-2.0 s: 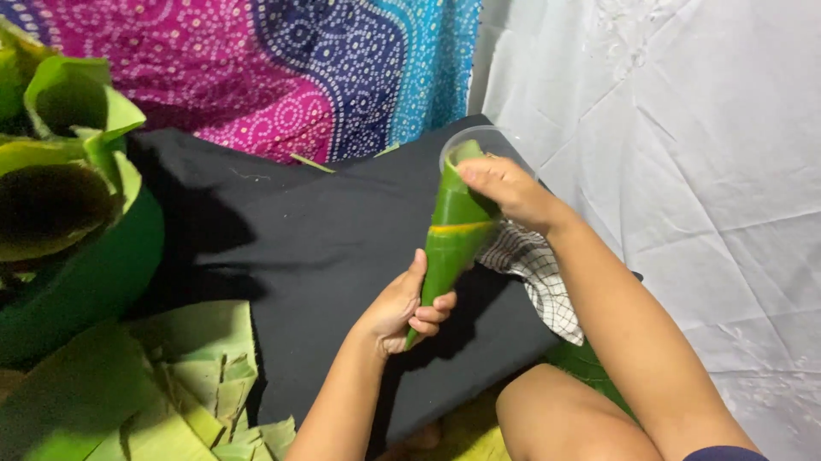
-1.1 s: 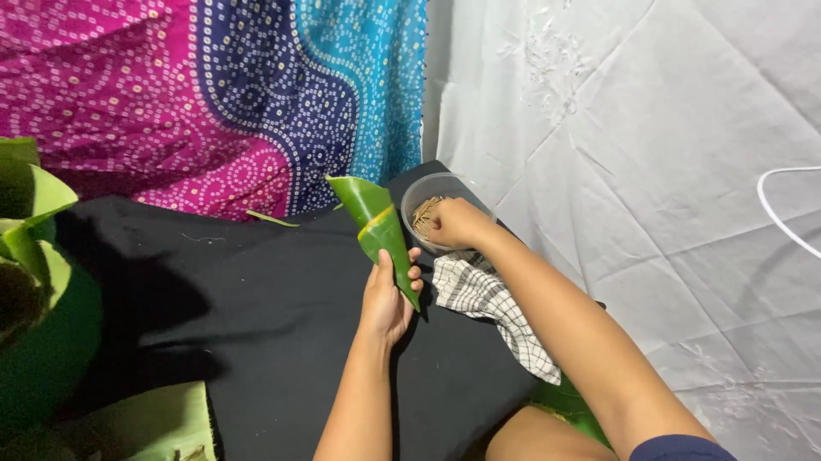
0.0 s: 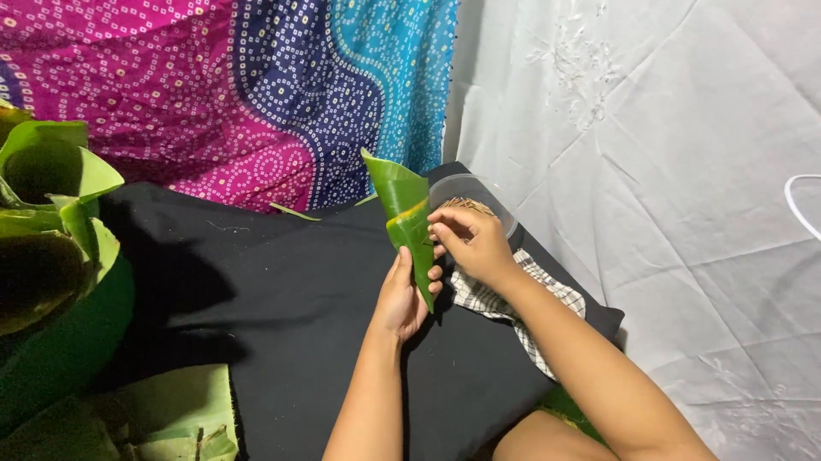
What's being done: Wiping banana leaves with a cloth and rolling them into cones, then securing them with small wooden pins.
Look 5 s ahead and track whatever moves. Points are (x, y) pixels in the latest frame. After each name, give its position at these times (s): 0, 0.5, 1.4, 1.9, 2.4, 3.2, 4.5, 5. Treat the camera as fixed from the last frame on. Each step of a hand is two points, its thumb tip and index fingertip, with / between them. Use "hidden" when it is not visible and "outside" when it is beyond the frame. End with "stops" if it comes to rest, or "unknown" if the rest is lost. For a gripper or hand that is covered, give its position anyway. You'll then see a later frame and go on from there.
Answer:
banana leaf cone with yellow edge: (408, 220) (413, 222) (406, 221) (397, 221) (416, 214) (406, 210) (391, 202) (8, 179)
left hand: (401, 244)/(423, 232) (405, 246)/(423, 233) (413, 258)/(420, 229) (419, 256)/(420, 243) (392, 248)/(375, 236) (387, 250)/(416, 245) (378, 257)/(361, 231) outside
right hand: (434, 228)/(429, 219) (438, 236)/(433, 225) (440, 223)/(439, 220) (428, 232)/(426, 222) (421, 251)/(445, 194) (414, 247)/(449, 182) (407, 231)/(413, 220) (141, 203)/(146, 202)

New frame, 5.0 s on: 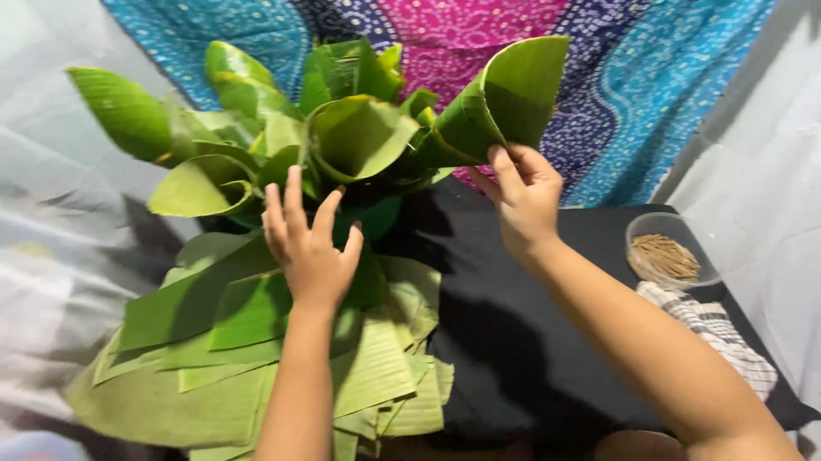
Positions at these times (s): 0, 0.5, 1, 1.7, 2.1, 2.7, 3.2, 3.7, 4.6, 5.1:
banana leaf cone with yellow edge: (494, 109) (436, 135) (408, 122) (419, 126) (419, 126) (419, 126) (419, 126) (419, 126) (419, 126) (444, 142)
tall stack of nested leaf cones: (417, 154) (390, 153) (365, 152) (353, 117) (353, 117) (353, 117) (353, 117) (353, 117) (353, 117) (389, 149)
short stack of nested leaf cones: (357, 141) (357, 141) (285, 109) (267, 110) (213, 79) (201, 72) (264, 102) stops
pale nested leaf cones: hidden hidden hidden (278, 180) (278, 180) (278, 180) (278, 180) (304, 183) (229, 156) (272, 174)
left hand: (354, 226)/(340, 194) (349, 221)/(362, 171) (301, 149)/(287, 132) (272, 163)/(257, 147) (220, 132)/(203, 122) (198, 114)/(199, 108) (256, 147)/(199, 89) (262, 205)/(252, 179) (257, 208)/(249, 187) (331, 169)/(318, 157)
right hand: (492, 145)/(490, 147) (414, 170)/(421, 142) (403, 168)/(413, 151) (420, 115)/(434, 78) (343, 135)/(316, 116) (335, 174)/(332, 168) (338, 169)/(333, 159) (358, 193)/(293, 173) (287, 191)/(298, 156) (420, 204)/(436, 177)

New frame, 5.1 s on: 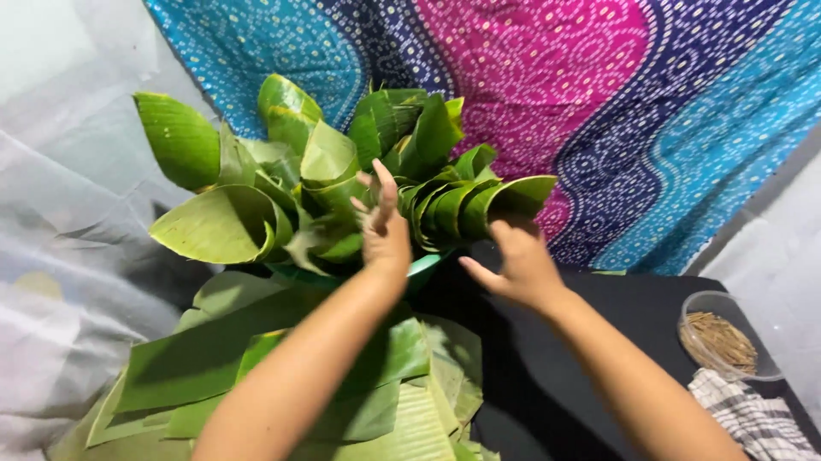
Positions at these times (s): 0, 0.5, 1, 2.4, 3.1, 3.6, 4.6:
banana leaf cone with yellow edge: (511, 205) (483, 161) (484, 177) (330, 33) (250, 51) (259, 47) (259, 47)
tall stack of nested leaf cones: (452, 211) (437, 200) (431, 199) (348, 96) (306, 111) (316, 108) (316, 108)
dark green banana leaf cone: (430, 138) (430, 138) (430, 138) (430, 138) (430, 138) (454, 115) (596, 119)
pale nested leaf cones: (323, 241) (300, 237) stops
left hand: (371, 214)/(357, 200) (390, 218)/(398, 179) (374, 218)/(390, 188) (356, 160)/(353, 92) (331, 155)/(290, 113) (393, 174)/(413, 146) (388, 192)/(381, 188)
right hand: (470, 263)/(488, 235) (459, 212)/(457, 184) (450, 227)/(462, 196) (455, 106)/(429, 46) (424, 226)/(366, 215) (460, 119)/(460, 115) (638, 100)/(633, 98)

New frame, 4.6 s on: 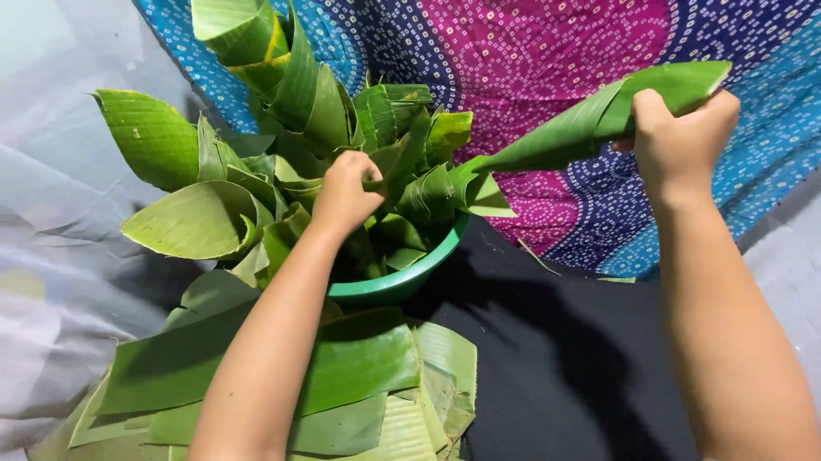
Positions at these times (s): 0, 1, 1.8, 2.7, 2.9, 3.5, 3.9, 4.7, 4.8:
dark green banana leaf cone: (603, 118) (449, 40) (537, 174) (496, 175) (489, 173) (513, 124) (518, 133) stops
stack of nested dark leaf cones: (439, 192) (439, 192) (464, 186) (435, 185) (437, 185) (464, 147) stops
left hand: (381, 192)/(373, 188) (428, 72)/(406, 65) (430, 179)/(431, 163) (400, 224)/(406, 231) (390, 201)/(404, 210) (383, 167)/(348, 144) (377, 210)/(383, 161) (309, 353)/(318, 310) (344, 438)/(334, 367)
right hand: (649, 97)/(643, 95) (488, 247)/(477, 214) (519, 186)/(543, 156) (465, 233)/(483, 191) (458, 209)/(468, 187) (465, 167)/(486, 182) (488, 214)/(541, 162) (433, 359)/(410, 302) (439, 414)/(410, 348)

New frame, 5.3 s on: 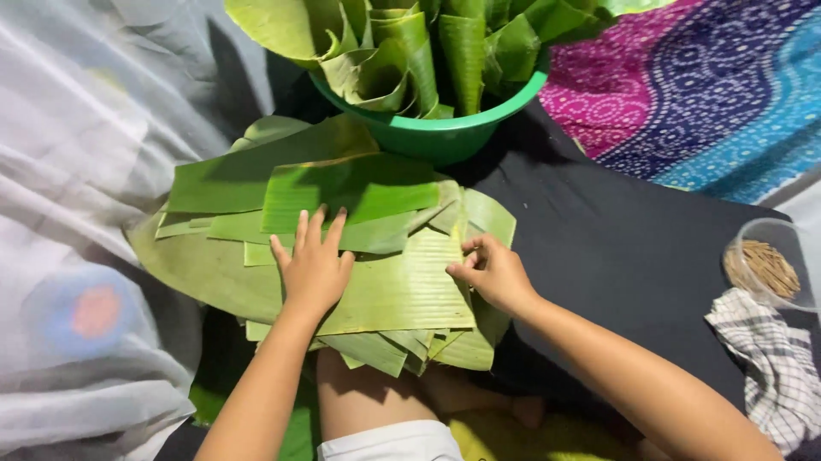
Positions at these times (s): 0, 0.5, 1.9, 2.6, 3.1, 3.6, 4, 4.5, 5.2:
checkered cloth: (766, 359) (766, 359) (592, 294) (570, 322) (771, 408) outside outside (820, 434) (565, 329)
rectangular banana leaf sheet: (391, 284) (497, 276) (608, 328) (608, 328) (608, 328) (604, 331) (659, 328) (619, 329) (619, 329)
left hand: (346, 255)/(342, 215) (356, 255)/(373, 215) (502, 356)/(495, 302) (494, 356)/(485, 304) (490, 388)/(496, 314) (509, 363)/(524, 355) (506, 257)/(496, 237) (502, 337)/(510, 297) (504, 337)/(495, 286)
right hand: (451, 273)/(466, 252) (613, 273)/(609, 259) (546, 305)/(554, 263) (515, 338)/(516, 290) (757, 407)/(750, 365) (717, 446)/(693, 395) outside (790, 357)/(790, 358) (558, 315)/(569, 277)

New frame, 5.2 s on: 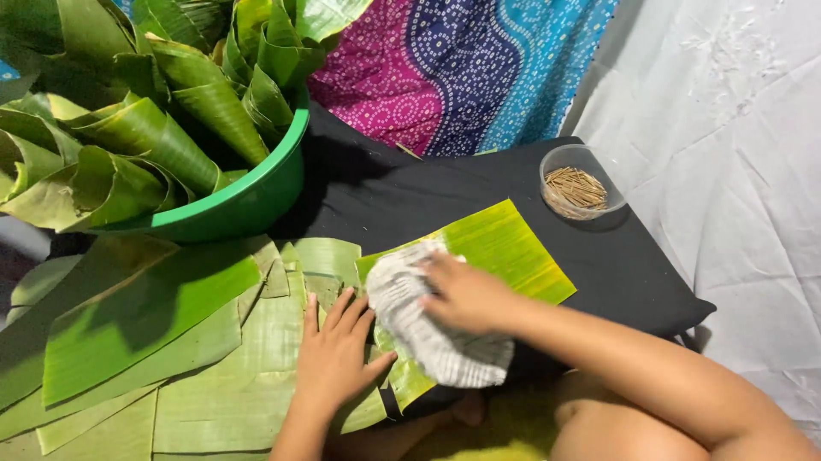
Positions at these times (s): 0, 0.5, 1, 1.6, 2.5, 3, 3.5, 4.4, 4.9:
checkered cloth: (434, 314) (438, 274) (448, 286) (508, 293) (677, 296) stops
rectangular banana leaf sheet: (459, 288) (459, 288) (459, 288) (459, 288) (473, 300) (477, 304) (474, 297) (498, 244) (506, 317)
left hand: (395, 351)/(366, 309) (396, 357)/(370, 313) (393, 359)/(368, 315) (391, 363)/(362, 316) (442, 400)/(446, 349) (472, 388)/(455, 346) (479, 391)/(456, 341) (438, 297)/(467, 251) (429, 350)/(437, 311)
right hand: (426, 303)/(420, 264) (416, 281)/(397, 256) (424, 293)/(409, 248) (486, 309)/(463, 266) (558, 293)/(587, 284) (538, 305)/(574, 273) (528, 296)/(558, 273) (539, 252)/(525, 272) (558, 248)/(539, 248)

